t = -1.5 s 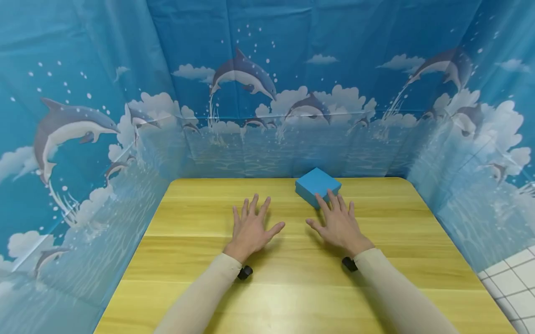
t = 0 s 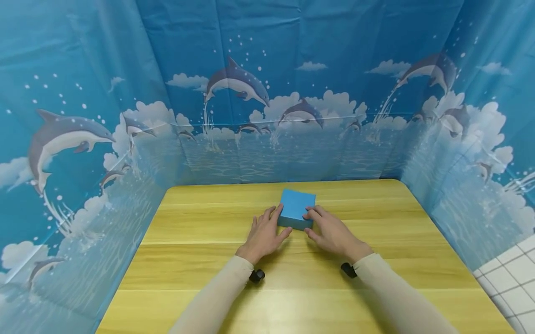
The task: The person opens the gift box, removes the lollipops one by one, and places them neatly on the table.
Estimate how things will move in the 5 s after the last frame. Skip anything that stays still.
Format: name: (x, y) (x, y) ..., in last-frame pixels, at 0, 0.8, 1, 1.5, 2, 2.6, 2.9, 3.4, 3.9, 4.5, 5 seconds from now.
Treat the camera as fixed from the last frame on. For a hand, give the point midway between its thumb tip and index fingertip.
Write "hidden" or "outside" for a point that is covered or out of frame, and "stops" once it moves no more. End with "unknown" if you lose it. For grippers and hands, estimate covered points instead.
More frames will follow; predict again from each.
blue gift box lid: (297, 206) (287, 219) (286, 223) (283, 231) (284, 237) (286, 243) stops
blue gift box base: (295, 219) (288, 230) (288, 234) (286, 243) (287, 249) stops
left hand: (295, 216) (290, 228) (288, 233) (285, 242) (284, 249) (286, 255) (286, 253) (281, 246) stops
right hand: (312, 224) (307, 233) (306, 237) (304, 245) (305, 250) (309, 254) (306, 253) (309, 243) stops

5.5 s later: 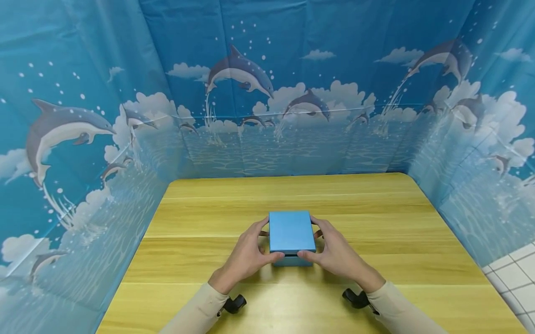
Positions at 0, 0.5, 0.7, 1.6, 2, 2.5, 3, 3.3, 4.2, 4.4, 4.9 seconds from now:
blue gift box lid: (292, 231) (283, 224) (278, 219) (258, 210) (248, 211) (239, 216) (231, 223) stops
left hand: (286, 234) (277, 226) (272, 222) (252, 212) (243, 210) (234, 220) (226, 227) (225, 233) (236, 230) (245, 230) (268, 232)
right hand: (312, 233) (306, 227) (303, 221) (284, 221) (274, 222) (261, 232) (250, 238) (245, 243) (249, 235) (257, 232) (275, 229)

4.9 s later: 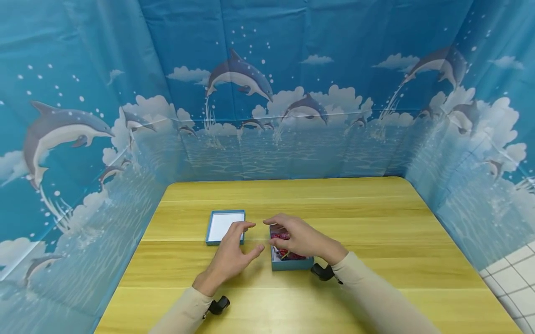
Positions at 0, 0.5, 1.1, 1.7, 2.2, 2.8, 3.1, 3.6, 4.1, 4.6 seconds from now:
green lollipop: (280, 244) (280, 244) (280, 244) (281, 246) (282, 247) (282, 246) (282, 242) (282, 231) (291, 223) (307, 214)
left hand: (267, 235) (287, 240) stops
right hand: (274, 232) (284, 239) (285, 245) (289, 253) (288, 252) (288, 250) (286, 245) (287, 233) (296, 225) (312, 216)

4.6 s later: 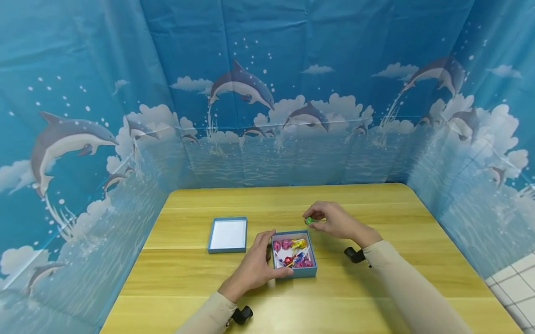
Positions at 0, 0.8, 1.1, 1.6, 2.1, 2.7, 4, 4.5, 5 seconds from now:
right hand: (314, 223) (321, 223) (321, 224) (321, 225) (321, 224) (309, 226) (293, 258) stops

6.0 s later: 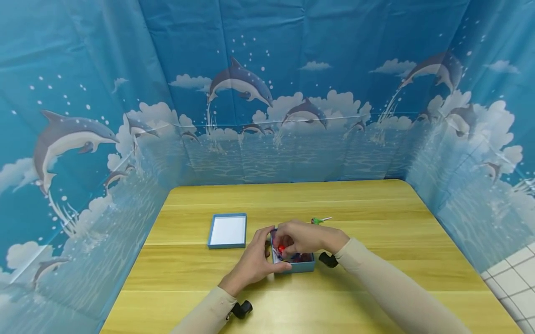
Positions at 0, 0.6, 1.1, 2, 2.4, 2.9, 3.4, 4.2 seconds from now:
red lollipop: (282, 249) (285, 242) (290, 237) (303, 230) (311, 228) (320, 228) stops
right hand: (287, 253) (290, 245) (296, 241) (307, 234) (316, 232) (326, 230) stops

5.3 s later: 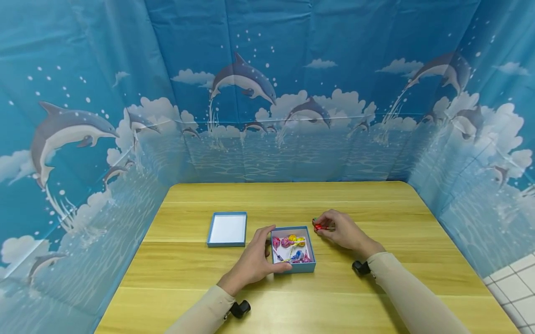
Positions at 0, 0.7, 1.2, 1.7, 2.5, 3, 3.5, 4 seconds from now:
right hand: (325, 228) (324, 227) (313, 228) (298, 237) (288, 245) (291, 251) stops

